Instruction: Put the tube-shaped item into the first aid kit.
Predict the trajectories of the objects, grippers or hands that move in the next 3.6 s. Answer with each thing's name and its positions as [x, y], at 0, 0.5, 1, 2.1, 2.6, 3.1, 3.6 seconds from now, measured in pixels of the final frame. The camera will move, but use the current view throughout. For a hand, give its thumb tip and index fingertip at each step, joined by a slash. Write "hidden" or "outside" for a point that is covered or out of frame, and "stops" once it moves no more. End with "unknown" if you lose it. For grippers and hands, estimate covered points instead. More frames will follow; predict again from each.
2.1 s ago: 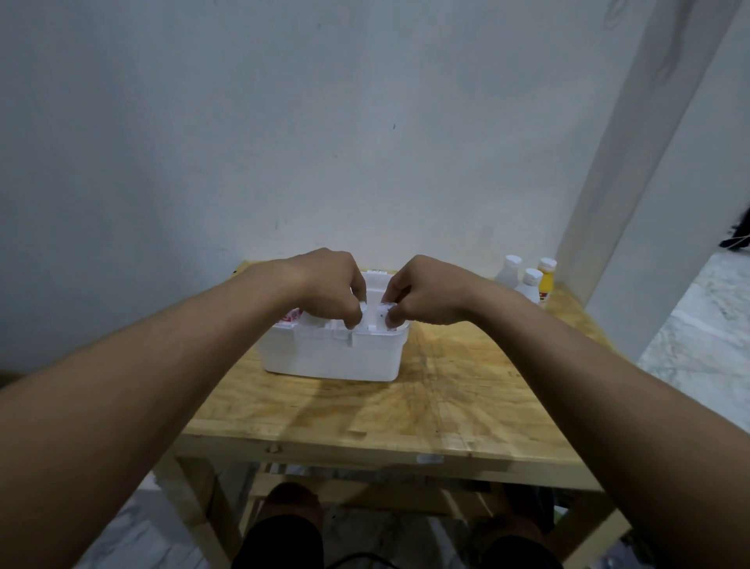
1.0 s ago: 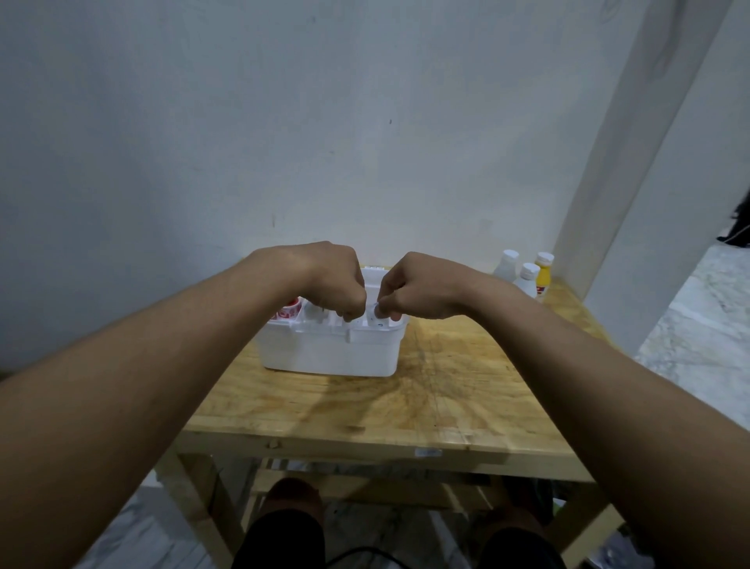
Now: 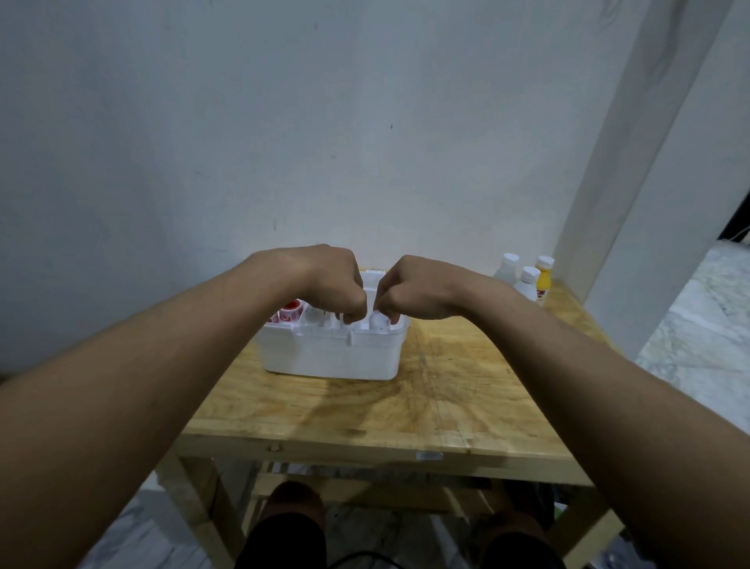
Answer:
small white tube-shaped container: [334, 321] [331, 321] [333, 321] [337, 320] [336, 319] [342, 321] [351, 321]
left hand: [354, 314]/[356, 316] [343, 309]/[345, 312] [347, 311]/[341, 313] [346, 305]/[344, 312] [349, 306]/[345, 311] [350, 305]/[344, 311] [378, 273]/[381, 281]
right hand: [386, 307]/[380, 321] [371, 305]/[370, 319] [383, 307]/[379, 317] [361, 307]/[373, 315] [386, 304]/[373, 312] [387, 302]/[374, 311] [429, 268]/[412, 280]

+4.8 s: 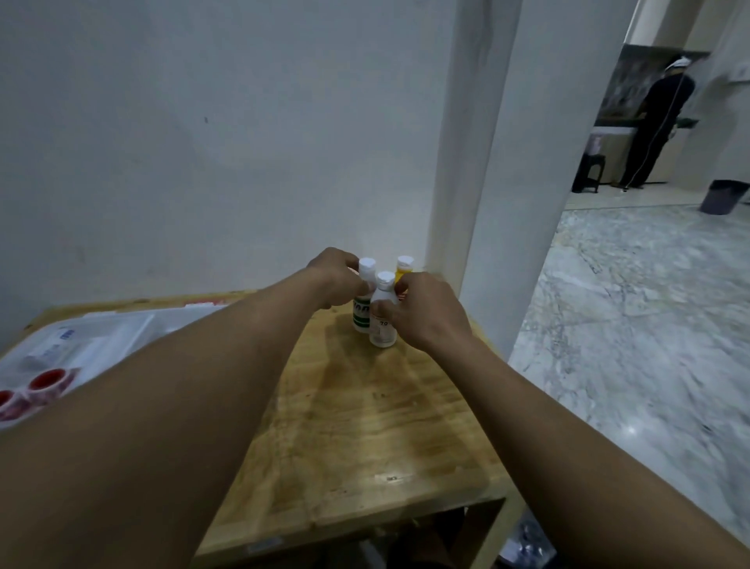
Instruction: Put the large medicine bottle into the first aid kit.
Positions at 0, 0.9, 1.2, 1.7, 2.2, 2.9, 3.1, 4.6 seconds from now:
white bottle with green label: [363, 299] [282, 232] [176, 228] [129, 284] [148, 323] [162, 350] [164, 353] [156, 341]
white bottle with red label: [383, 313] [338, 277] [246, 260] [173, 285] [183, 327] [200, 347] stops
left hand: [372, 286]/[363, 267] [297, 192]/[283, 190] [195, 176]/[177, 172] [147, 240]/[125, 238] [171, 287]/[152, 271] [176, 312]/[162, 294] [172, 317]/[159, 302] [87, 418]/[86, 378]
right hand: [374, 301]/[393, 305] [339, 242]/[352, 240] [253, 218]/[273, 214] [187, 243]/[205, 243] [192, 296]/[208, 289] [204, 324]/[220, 307] [206, 320]/[219, 307] [331, 278]/[334, 252]

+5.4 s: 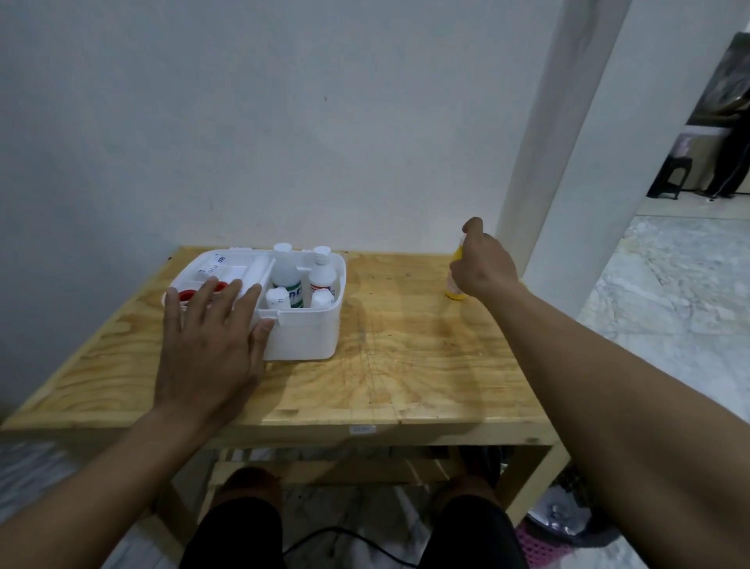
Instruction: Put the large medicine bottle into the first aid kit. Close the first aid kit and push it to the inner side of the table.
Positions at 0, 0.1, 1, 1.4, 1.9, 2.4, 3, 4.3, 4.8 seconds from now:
white first aid kit with clear lid and red latch: [265, 317] [265, 317] [265, 317] [265, 317] [265, 317] [265, 317] [265, 317] [256, 315] [240, 319]
yellow bottle with white cap: [457, 270] [450, 268] [295, 233] [298, 263] [302, 288] stops
left hand: [260, 321]/[244, 292] [260, 320]/[244, 292] [257, 314]/[251, 289] [256, 313]/[252, 290] [258, 314]/[253, 293] [248, 308]/[245, 282] [204, 220]/[196, 240] [202, 211]/[223, 224] [145, 170]/[194, 220]
right hand: [469, 264]/[469, 235] [457, 267]/[459, 235] [300, 204]/[300, 179] [298, 232]/[292, 214] [299, 273]/[298, 251] [306, 262]/[306, 250] [333, 224]/[348, 240] [352, 182]/[344, 209] [342, 171]/[341, 209]

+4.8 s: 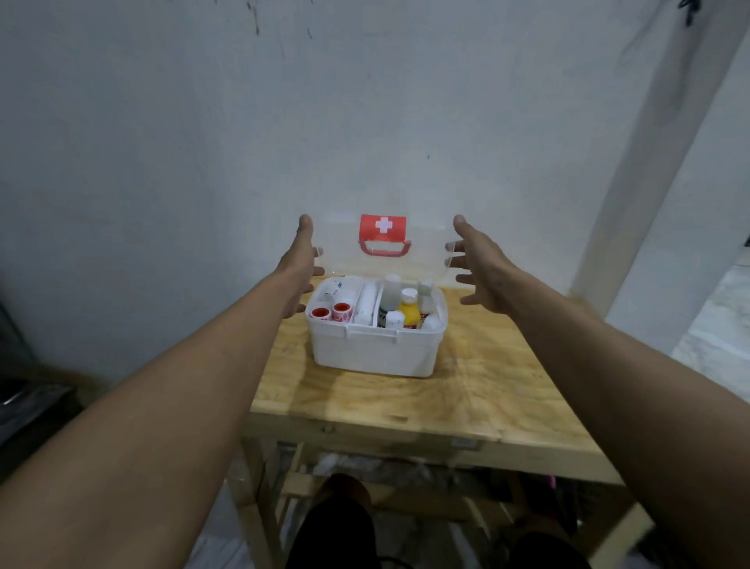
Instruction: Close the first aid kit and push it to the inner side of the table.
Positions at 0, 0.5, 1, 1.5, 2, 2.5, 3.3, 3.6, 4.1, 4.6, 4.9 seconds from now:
white first aid kit with clear lid and red latch: [375, 333] [375, 335] [378, 336] [376, 333] [377, 331] [377, 330] [377, 330] [377, 330] [380, 325] [413, 305] [435, 283]
left hand: [308, 214]/[324, 252] [305, 255]/[307, 272] [333, 272]/[330, 282] [357, 309]/[331, 304] [339, 283]/[311, 273] [347, 286]/[325, 265] [372, 344]/[338, 277] [374, 343]/[336, 276] [363, 343]/[325, 276] [396, 325]/[359, 260] [421, 299]/[387, 242]
right hand: [455, 219]/[444, 249] [441, 265]/[441, 268] [439, 278]/[435, 300] [436, 302]/[449, 284] [437, 291]/[450, 281] [435, 301]/[440, 291] [414, 338]/[426, 286] [413, 340]/[427, 288] [412, 346]/[437, 302] [444, 324]/[460, 291] [462, 299]/[478, 270]

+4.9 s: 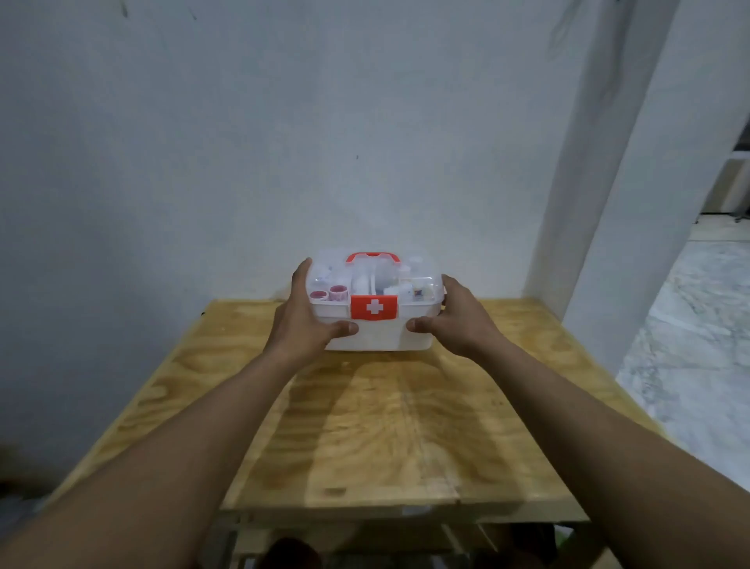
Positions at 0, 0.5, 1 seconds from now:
white first aid kit with clear lid and red latch: [374, 305] [393, 294] [392, 293]
left hand: [359, 325]/[314, 260] [380, 309]/[340, 256] [382, 313]/[330, 247]
right hand: [407, 320]/[423, 284] [420, 307]/[434, 275] [442, 307]/[468, 250]

